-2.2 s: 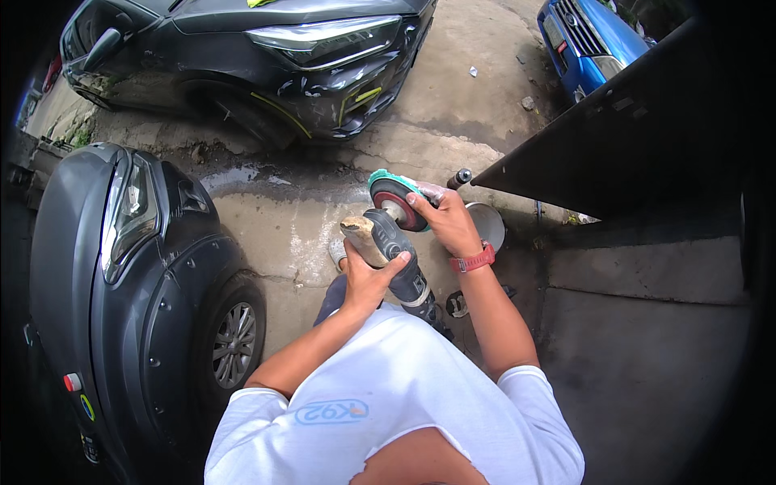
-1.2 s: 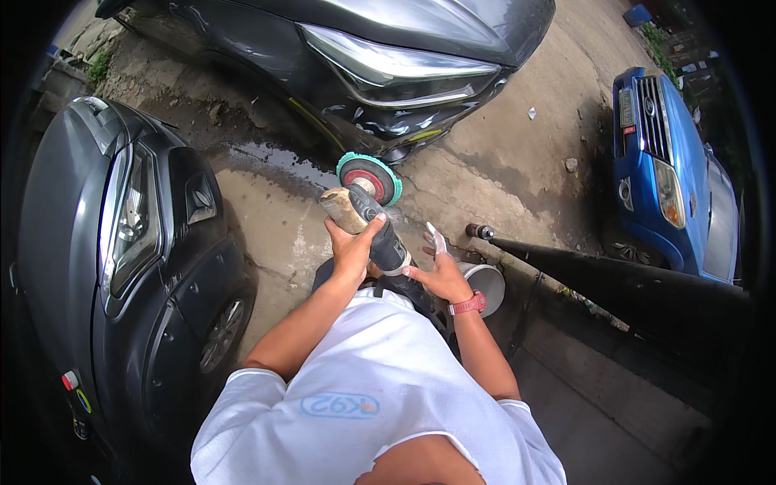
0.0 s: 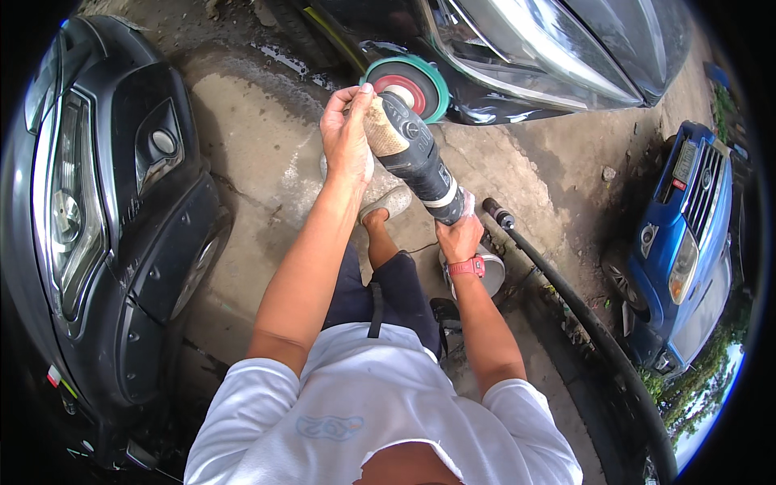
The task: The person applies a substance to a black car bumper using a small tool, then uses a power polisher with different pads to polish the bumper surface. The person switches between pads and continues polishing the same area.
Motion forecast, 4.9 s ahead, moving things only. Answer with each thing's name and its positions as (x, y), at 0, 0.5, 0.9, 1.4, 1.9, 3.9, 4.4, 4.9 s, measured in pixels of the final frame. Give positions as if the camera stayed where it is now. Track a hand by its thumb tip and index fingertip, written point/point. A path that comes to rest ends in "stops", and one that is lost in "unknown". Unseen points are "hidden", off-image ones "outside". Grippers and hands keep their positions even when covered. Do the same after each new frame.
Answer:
gray power polisher: (415, 158) (440, 185) (409, 152) (387, 142) (402, 154) (400, 153) (424, 180) (399, 149)
green polishing pad: (406, 85) (445, 110) (408, 73) (383, 75) (399, 96) (395, 78) (422, 115) (400, 96)
left hand: (365, 88)/(364, 90) (429, 116)/(422, 115) (380, 72)/(376, 77) (329, 69)/(332, 82) (348, 87)/(352, 99) (339, 79)/(345, 91) (370, 113)/(375, 128) (363, 109)/(362, 107)
right hand: (439, 211)/(460, 189) (442, 231)/(464, 214) (420, 203)/(439, 187) (420, 201)/(441, 177) (436, 211)/(455, 190) (434, 204)/(457, 180) (448, 226)/(469, 205) (417, 182)/(435, 167)

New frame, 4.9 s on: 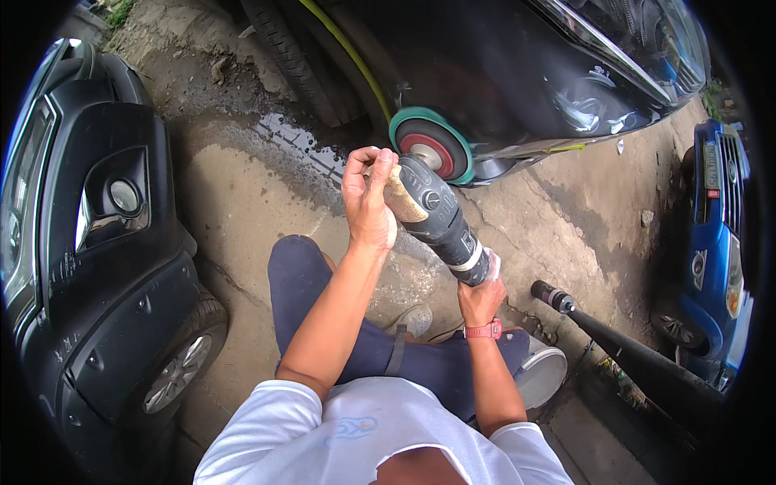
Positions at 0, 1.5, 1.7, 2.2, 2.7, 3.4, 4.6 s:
gray power polisher: (439, 222) (478, 208) (436, 197) (396, 139) (449, 214) (540, 214) (539, 205)
green polishing pad: (433, 142) (487, 114) (430, 122) (382, 40) (440, 149) (527, 136) (517, 120)
left hand: (383, 153)/(380, 153) (459, 155)/(423, 132) (393, 130)/(370, 122) (301, 16)/(278, 21) (404, 161)/(386, 155) (558, 246)/(532, 207) (550, 248)/(529, 209)
right hand: (462, 272)/(486, 248) (483, 250)/(506, 230) (465, 247)/(486, 225) (444, 210)/(466, 177) (481, 248)/(493, 225) (537, 227)/(550, 205) (528, 216)/(541, 193)

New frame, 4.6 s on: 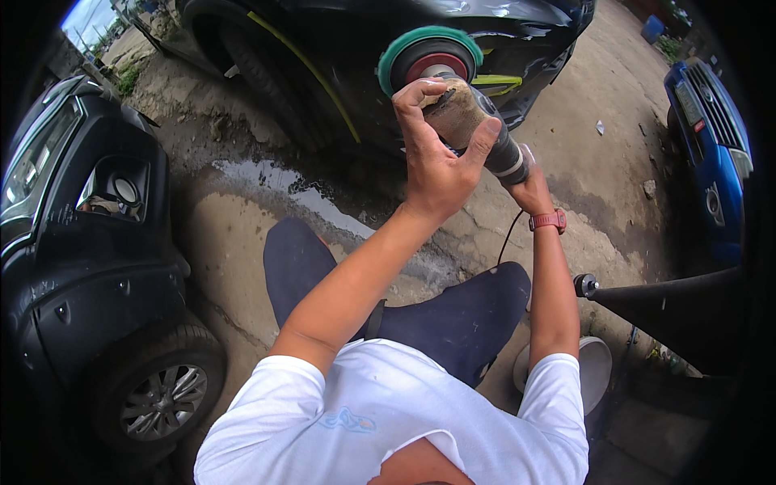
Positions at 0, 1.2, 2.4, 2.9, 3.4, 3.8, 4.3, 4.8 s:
gray power polisher: (489, 131) (537, 136) (491, 134) (554, 102) (465, 129) (486, 123) (561, 104) (529, 114)
green polishing pad: (430, 58) (518, 41) (444, 50) (544, 34) (443, 47) (460, 40) (553, 40) (515, 45)
left hand: (491, 128)/(439, 87) (584, 95)/(600, 72) (538, 102)/(551, 88) (562, 150)/(542, 93) (498, 164)/(467, 133) (508, 157)/(482, 127) (568, 129)/(539, 99) (543, 147)/(512, 111)
right hand: (500, 173)/(505, 147) (489, 175)/(495, 163) (437, 201)/(440, 175) (505, 144)/(501, 127) (419, 201)/(425, 177) (437, 193)/(441, 177) (503, 149)/(503, 144) (472, 177)/(474, 165)

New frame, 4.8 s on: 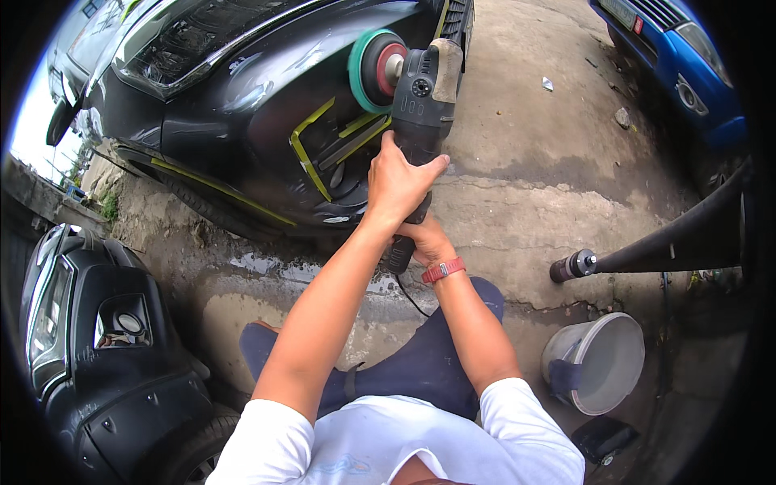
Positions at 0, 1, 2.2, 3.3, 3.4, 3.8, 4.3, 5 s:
gray power polisher: (421, 131) (404, 273) (448, 195) (351, 284) (368, 282) (418, 239) (348, 280) (353, 270)
green polishing pad: (371, 69) (374, 218) (423, 155) (325, 228) (343, 221) (388, 194) (319, 227) (325, 221)
left hand: (445, 160)/(403, 138) (422, 294)/(400, 273) (461, 215)/(444, 204) (376, 300)/(366, 285) (387, 297)/(374, 280) (428, 267)/(406, 245) (373, 284)/(362, 272) (376, 280)/(372, 266)
right hand: (388, 225)/(391, 210) (383, 334)/(388, 328) (420, 260)/(423, 256) (357, 326)/(363, 309) (363, 327)/(367, 313) (393, 311)/(396, 298) (378, 309)/(385, 290) (396, 298)/(400, 278)

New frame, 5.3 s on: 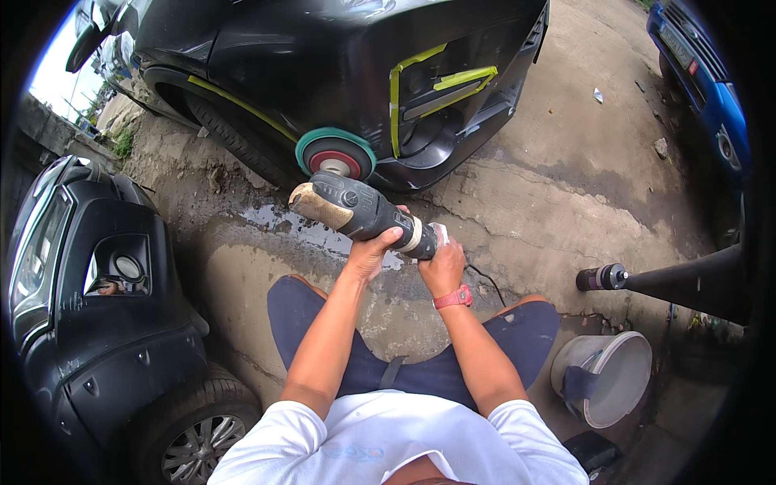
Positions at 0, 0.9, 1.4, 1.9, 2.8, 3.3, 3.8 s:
gray power polisher: (373, 217) (430, 142) (123, 390) hidden hidden hidden hidden
green polishing pad: (336, 153) (372, 57) (115, 193) (44, 273) hidden hidden hidden
left hand: (400, 232)/(394, 205) (495, 142)/(441, 142) (128, 461)/(188, 401) unknown
right hand: (425, 249)/(433, 225) (433, 329)/(452, 296) outside unknown

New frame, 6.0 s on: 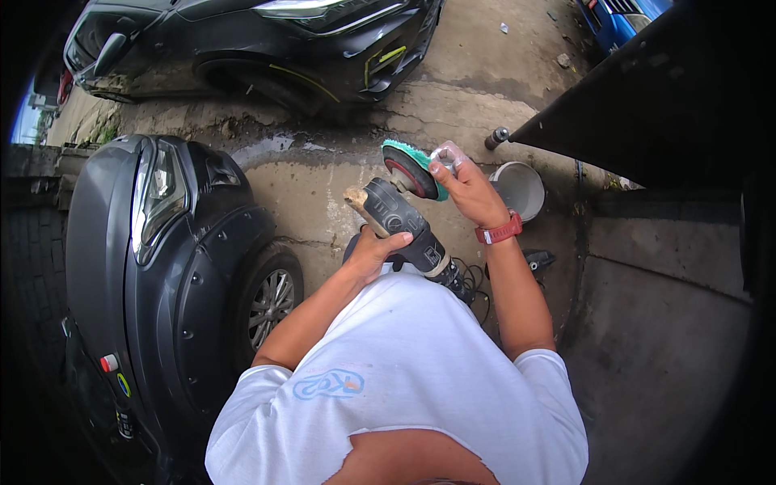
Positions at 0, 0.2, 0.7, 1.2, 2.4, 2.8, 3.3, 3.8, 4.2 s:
gray power polisher: (412, 236) (411, 232) (404, 228) (331, 215) (264, 176) (263, 143) (249, 160) (272, 194) (306, 267)
green polishing pad: (416, 159) (417, 155) (406, 147) (357, 80) (105, 254) (105, 254) (105, 254) hidden hidden
left hand: (408, 236)/(402, 215) (407, 236)/(403, 210) (405, 237)/(399, 213) (320, 209)/(328, 198) (242, 180)/(252, 182) (248, 137)/(257, 153) (232, 159)/(250, 161) (253, 171)/(272, 171) (283, 253)/(309, 231)
right hand: (428, 166)/(428, 163) (426, 168)/(427, 162) (424, 157)/(428, 162) (375, 72)/(382, 71) outside (274, 77)/(272, 72) (258, 163)/(262, 141) (341, 221)/(367, 218) (406, 363)/(413, 359)

